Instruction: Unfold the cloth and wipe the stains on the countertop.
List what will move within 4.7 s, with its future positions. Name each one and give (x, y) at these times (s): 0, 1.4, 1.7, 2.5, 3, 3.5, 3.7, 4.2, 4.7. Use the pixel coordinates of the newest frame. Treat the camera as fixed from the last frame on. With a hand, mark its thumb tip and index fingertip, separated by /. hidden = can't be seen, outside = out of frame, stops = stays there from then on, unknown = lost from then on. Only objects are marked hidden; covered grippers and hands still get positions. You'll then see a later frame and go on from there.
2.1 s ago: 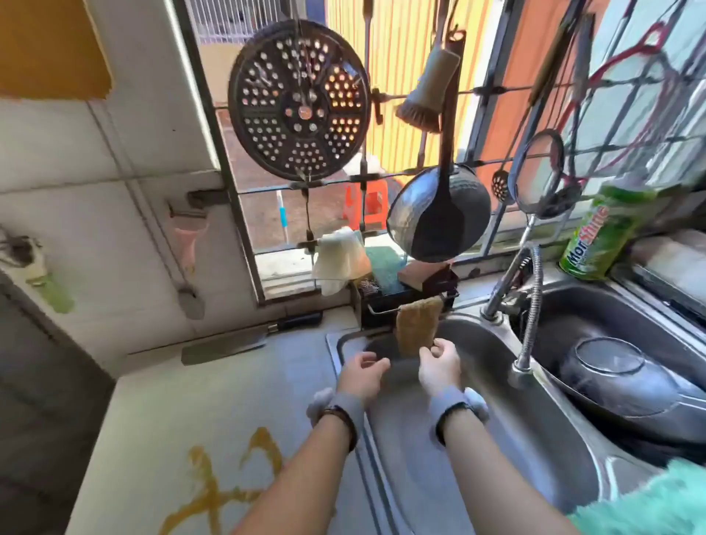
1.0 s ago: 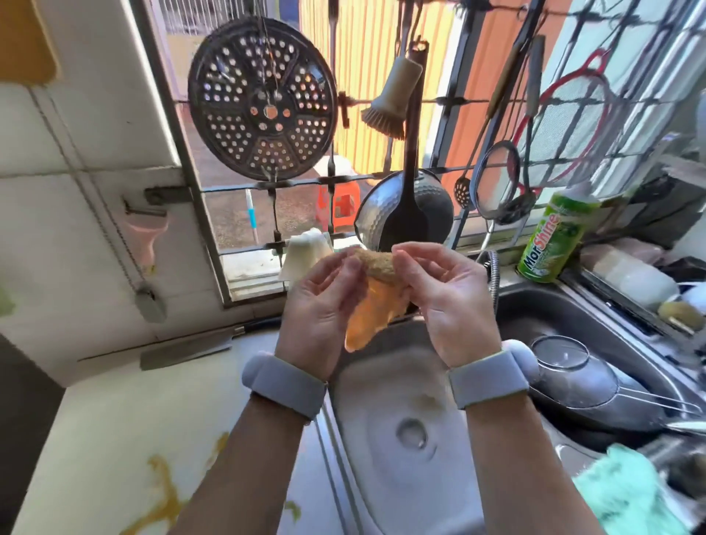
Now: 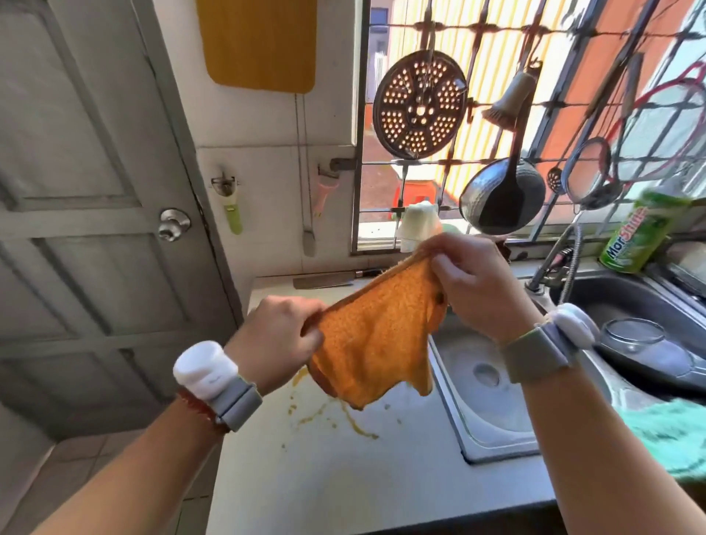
orange-brown cloth: (375, 334) (367, 338) (369, 340) (288, 460) (301, 379) (299, 324) (332, 319) (367, 321) (391, 429)
left hand: (320, 325)/(333, 321) (363, 308)/(350, 295) (370, 337)/(359, 316) (276, 487)/(274, 443) (295, 372)/(290, 346) (292, 309)/(285, 295) (327, 307)/(317, 297) (365, 319)/(358, 303) (391, 444)/(382, 411)
right hand: (434, 252)/(414, 261) (367, 300)/(371, 290) (374, 327)/(377, 310) (276, 477)/(290, 435) (293, 362)/(298, 339) (297, 305)/(297, 292) (333, 304)/(330, 291) (367, 312)/(373, 298) (394, 422)/(398, 395)

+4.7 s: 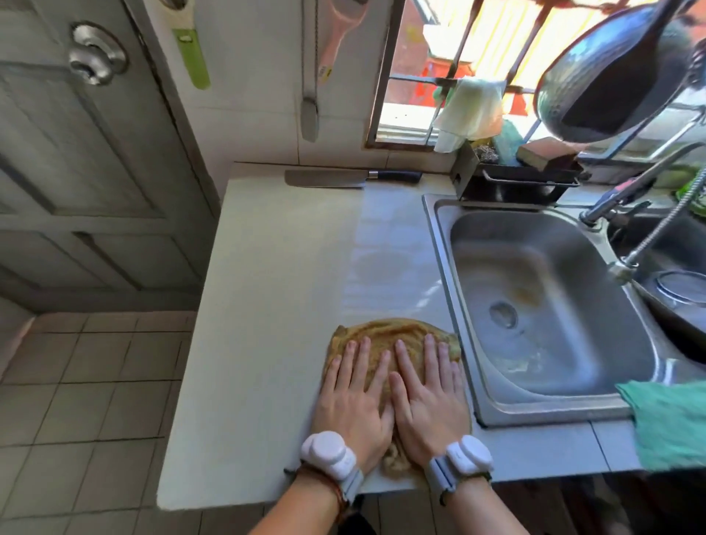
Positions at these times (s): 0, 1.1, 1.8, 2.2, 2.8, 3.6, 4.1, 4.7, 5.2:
orange-brown cloth: (392, 381) (367, 355) (391, 290) (281, 253) (373, 240) (399, 363) (371, 239) (327, 383) (298, 228)
left hand: (390, 399)/(383, 357) (358, 344)/(356, 311) (391, 275)/(382, 252) (274, 249)/(265, 225) (372, 221)/(357, 209) (398, 358)/(390, 319) (371, 239)/(362, 217) (324, 386)/(314, 343) (295, 215)/(287, 195)
right hand: (397, 376)/(405, 341) (369, 332)/(382, 301) (399, 266)/(402, 252) (275, 238)/(284, 219) (380, 217)/(382, 199) (399, 341)/(402, 314) (376, 230)/(383, 212) (327, 365)/(333, 326) (303, 205)/(311, 189)

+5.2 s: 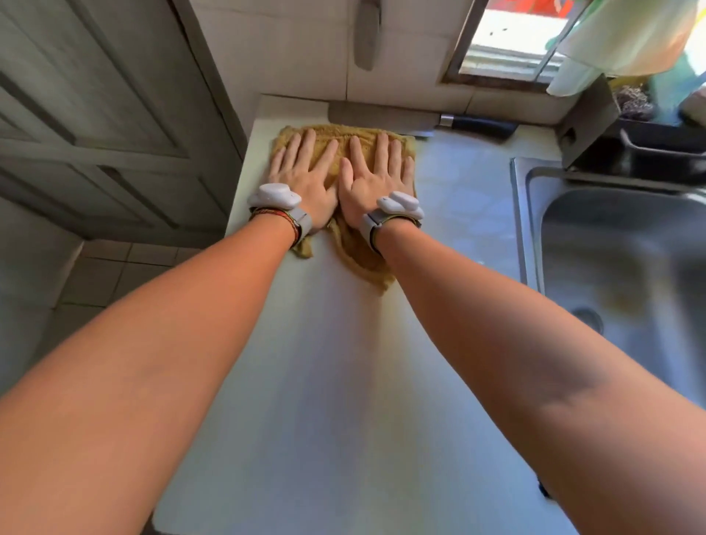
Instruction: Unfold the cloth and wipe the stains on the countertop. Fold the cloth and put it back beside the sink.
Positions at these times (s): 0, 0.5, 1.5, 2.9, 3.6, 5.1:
orange-brown cloth: (340, 193) (275, 334) (385, 450) (427, 163) (389, 382) (372, 364)
left hand: (337, 176)/(329, 145) (269, 347)/(261, 296) (385, 424)/(371, 358) (339, 19)/(338, 16) (282, 503)/(284, 486) (502, 416)/(503, 395)
right hand: (349, 164)/(361, 139) (280, 338)/(298, 292) (406, 439)/(426, 383) (540, 77)/(540, 73) (462, 519)/(467, 527) (457, 389)/(457, 385)

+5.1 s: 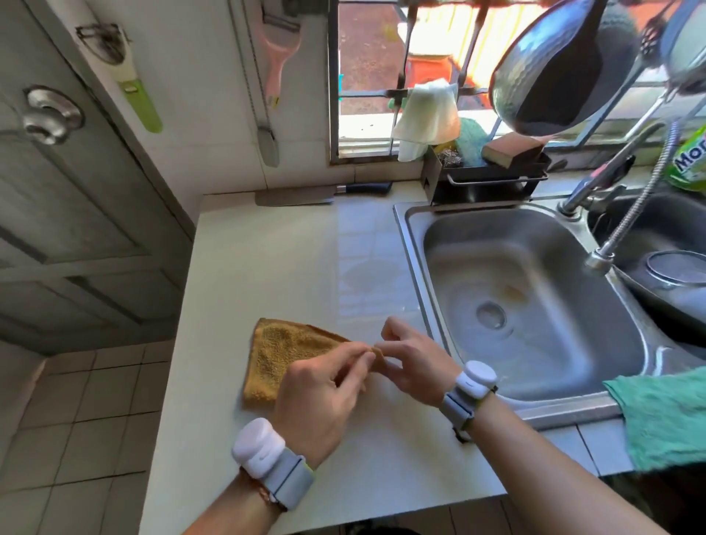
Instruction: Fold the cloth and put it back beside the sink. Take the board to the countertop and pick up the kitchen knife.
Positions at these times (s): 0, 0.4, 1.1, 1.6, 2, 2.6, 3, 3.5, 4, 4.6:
orange-brown cloth: (296, 355) (450, 310) (508, 181) (483, 194) (493, 203) stops
yellow cutting board: hidden outside outside outside outside outside outside outside outside (308, 365)
left hand: (372, 355)/(374, 345) (410, 294)/(414, 284) (495, 204)/(494, 161) (483, 197)/(473, 190) (473, 225)/(463, 206) (166, 143)/(163, 130) unknown
right hand: (368, 366)/(367, 362) (480, 291)/(472, 265) (500, 218)/(509, 172) (494, 199)/(498, 196) (492, 229)/(492, 202) (264, 177)/(275, 158) outside outside outside (347, 345)/(395, 330)

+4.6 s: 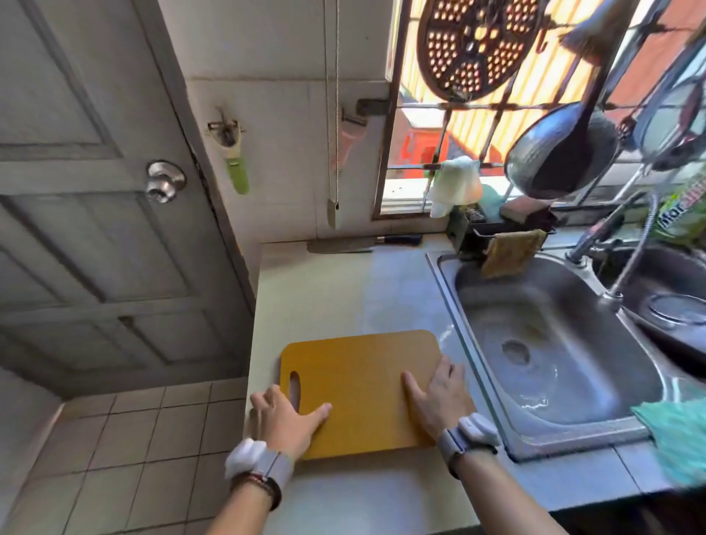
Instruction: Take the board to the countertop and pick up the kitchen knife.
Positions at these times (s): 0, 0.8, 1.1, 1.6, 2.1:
kitchen knife with black handle: (362, 244) (362, 244) (361, 252) (403, 312) (402, 374)
left hand: (330, 402)/(281, 392) (358, 388)/(340, 349) (359, 390)/(341, 348) (356, 388)/(339, 352) (355, 389)/(337, 353)
right hand: (404, 371)/(442, 359) (391, 254)/(394, 244) (386, 255)/(395, 253) (420, 355)/(433, 366) (406, 419)/(423, 423)

